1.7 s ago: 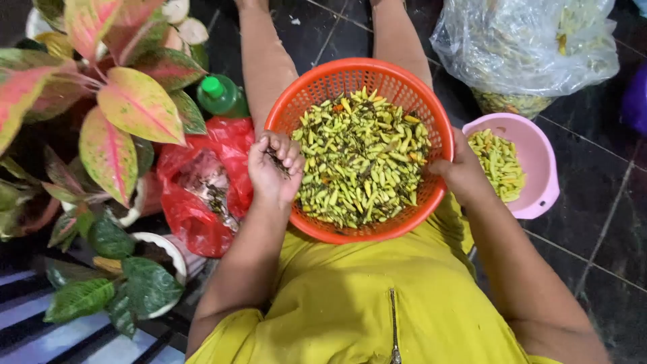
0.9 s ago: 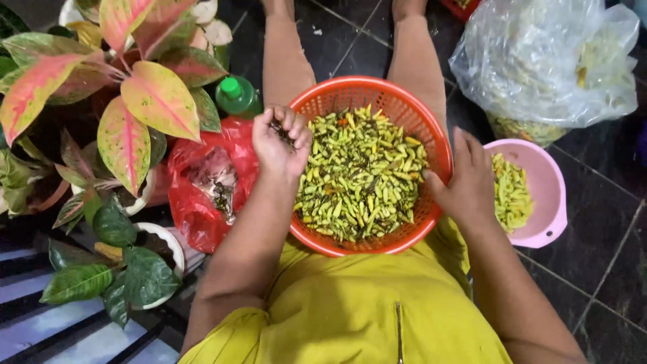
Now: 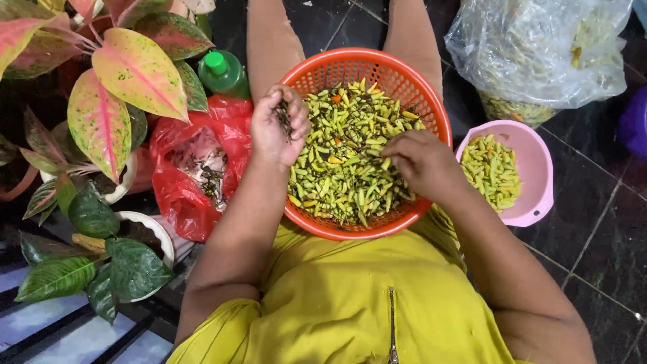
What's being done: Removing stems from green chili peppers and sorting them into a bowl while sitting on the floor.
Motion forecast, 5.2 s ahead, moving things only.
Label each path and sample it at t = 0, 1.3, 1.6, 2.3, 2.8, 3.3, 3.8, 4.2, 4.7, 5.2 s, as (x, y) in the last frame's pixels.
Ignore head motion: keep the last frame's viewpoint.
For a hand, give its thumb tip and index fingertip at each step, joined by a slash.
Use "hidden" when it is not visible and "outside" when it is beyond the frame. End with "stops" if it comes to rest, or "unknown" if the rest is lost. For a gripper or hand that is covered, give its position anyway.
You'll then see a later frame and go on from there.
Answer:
bunch of dark chili stems: (283, 117) (266, 113) (285, 115) (346, 141) (307, 124) (327, 131) (346, 138) (335, 135) (322, 131) (340, 137)
green chili pepper: hidden hidden (352, 161) (375, 155) hidden hidden hidden hidden hidden hidden
green chili pepper: hidden hidden hidden hidden hidden (375, 124) (371, 134) (395, 125) hidden hidden
left hand: (276, 93)/(284, 97) (257, 95)/(255, 85) (283, 92)/(283, 82) (370, 151)/(371, 139) (302, 94)/(310, 98) (333, 115)/(333, 114) (365, 138)/(367, 135) (352, 128)/(356, 124) (326, 113)/(331, 105) (362, 143)/(363, 136)
right hand: (393, 159)/(386, 156) (297, 149)/(301, 142) (362, 160)/(360, 160) (382, 160)/(379, 153) (404, 127)/(396, 112) (379, 129)/(377, 122) (373, 136)/(375, 128) (402, 118)/(393, 120) (368, 149)/(362, 146) (380, 140)/(374, 133)

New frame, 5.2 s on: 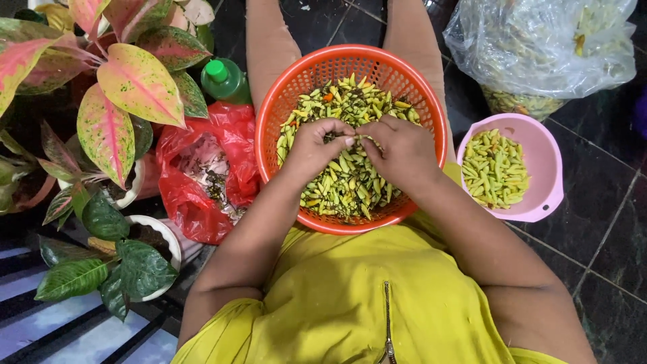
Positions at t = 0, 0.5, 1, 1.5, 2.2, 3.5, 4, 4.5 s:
bunch of dark chili stems: (330, 136) (328, 137) (319, 136) (309, 135) (312, 140) hidden (312, 131) (326, 143)
left hand: (352, 141)/(353, 135) (348, 141)/(351, 136) (326, 122)/(329, 118) (315, 109)/(316, 108) (317, 115)/(321, 114) (353, 138)/(355, 145) (301, 108)/(320, 109) (333, 120)/(338, 117)
right hand: (368, 138)/(362, 131) (362, 141)/(362, 138) (507, 135)/(506, 128) (386, 152)/(384, 150) (358, 163)/(352, 154) (368, 148)/(363, 155) (348, 160)/(345, 149) (372, 142)/(369, 133)

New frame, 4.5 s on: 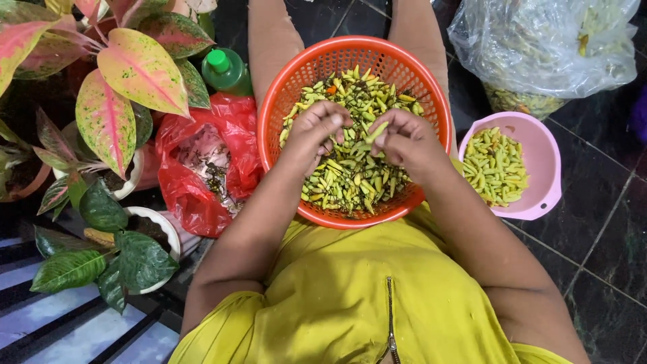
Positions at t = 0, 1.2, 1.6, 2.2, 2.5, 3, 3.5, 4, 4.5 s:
bunch of dark chili stems: (330, 140) (322, 135) (305, 131) (304, 132) (314, 135) (322, 134) (331, 132) (340, 138) (334, 136)
left hand: (338, 116)/(343, 113) (321, 112)/(330, 118) (301, 105)/(305, 113) (304, 109)/(309, 107) (315, 112)/(319, 105) (344, 125)/(347, 116) (349, 132)/(355, 129) (362, 144)/(366, 137) (354, 129)/(361, 130)
right hand: (376, 139)/(373, 130) (534, 157)/(535, 147) (454, 193)/(444, 174) (338, 202)/(320, 175) (367, 120)/(372, 121) (372, 146)/(373, 135) (367, 151)/(369, 138) (382, 150)/(381, 142) (375, 144)/(373, 136)

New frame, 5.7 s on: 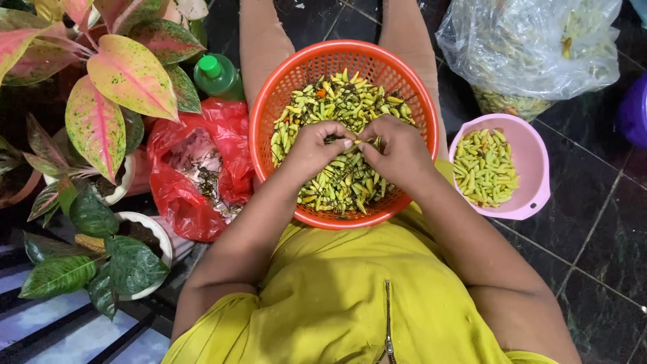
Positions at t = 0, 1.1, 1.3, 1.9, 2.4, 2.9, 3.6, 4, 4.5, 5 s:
bunch of dark chili stems: (332, 139) (319, 143) (322, 142) (330, 138) (328, 138) (324, 137) (319, 138) stops
green chili pepper: hidden hidden (372, 126) (376, 116) (360, 125) (355, 130) hidden hidden hidden hidden
left hand: (351, 144)/(352, 139) (329, 121)/(332, 120) (336, 129)/(342, 127) (354, 148)/(351, 144) (352, 143)/(350, 138) (343, 138)/(346, 133) (322, 124)/(331, 117) (321, 117)/(325, 120) (323, 121)/(330, 119) (323, 119)/(330, 116)
right hand: (366, 144)/(365, 136) (370, 143)/(371, 133) (375, 136)/(375, 131) (375, 121)/(373, 120) (361, 129)/(358, 123) (360, 131)/(355, 128) (479, 162)/(483, 157) (364, 160)/(366, 151) (384, 148)/(379, 139) (344, 167)/(344, 152)

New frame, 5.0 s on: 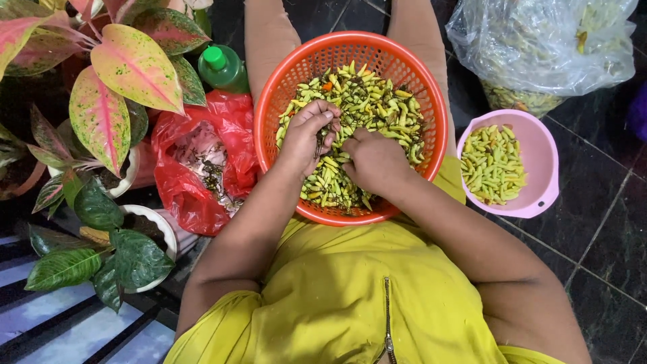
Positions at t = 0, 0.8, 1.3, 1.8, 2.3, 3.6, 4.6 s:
bunch of dark chili stems: (322, 136) (333, 131) (336, 134) (334, 131) (332, 142) (345, 137) (314, 135)
green chili pepper: hidden (360, 135) (366, 125) (364, 127) (388, 131) hidden hidden
left hand: (328, 114)/(335, 111) (356, 135)/(351, 129) (359, 140)/(356, 134) (355, 134)/(354, 128) (342, 120)/(347, 119) (359, 142)/(364, 142) (320, 113)/(319, 107)
right hand: (348, 164)/(349, 148) (363, 143)/(361, 136) (369, 131)/(372, 126) (370, 132)/(365, 118) (397, 114)/(386, 119) (374, 150)/(375, 142) (356, 164)/(355, 153)

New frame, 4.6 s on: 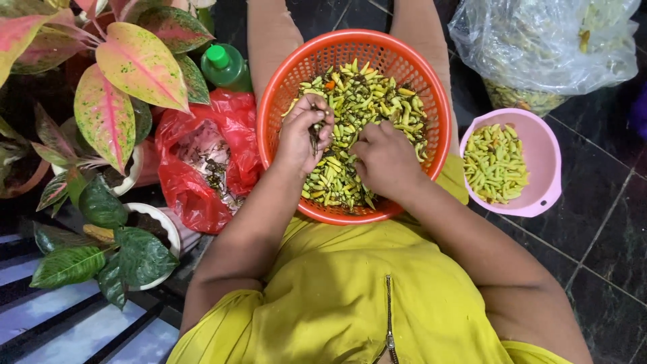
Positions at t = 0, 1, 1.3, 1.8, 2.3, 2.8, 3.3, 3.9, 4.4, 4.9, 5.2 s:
bunch of dark chili stems: (315, 133) (345, 137) (318, 136) (313, 129) (333, 129) (337, 129) (344, 133) (315, 128) (316, 132) (332, 134) (341, 136)
green chili pepper: hidden (370, 146) (384, 144) hidden hidden hidden hidden hidden hidden hidden hidden
left hand: (321, 112)/(320, 105) (361, 141)/(366, 140) (327, 110)/(334, 100) (319, 107)/(325, 92) (350, 127)/(355, 124) (356, 131)/(358, 125) (363, 138)/(364, 137) (317, 109)/(320, 101) (321, 103)/(323, 107) (353, 132)/(360, 130) (365, 142)/(367, 134)
right hand: (357, 163)/(356, 152) (378, 150)/(384, 142) (404, 122)/(385, 133) (360, 156)/(355, 147) (377, 135)/(372, 126) (371, 134)/(368, 121) (384, 136)/(377, 129) (518, 153)/(516, 147) (352, 170)/(352, 159) (380, 138)/(377, 132) (371, 140)/(366, 131)

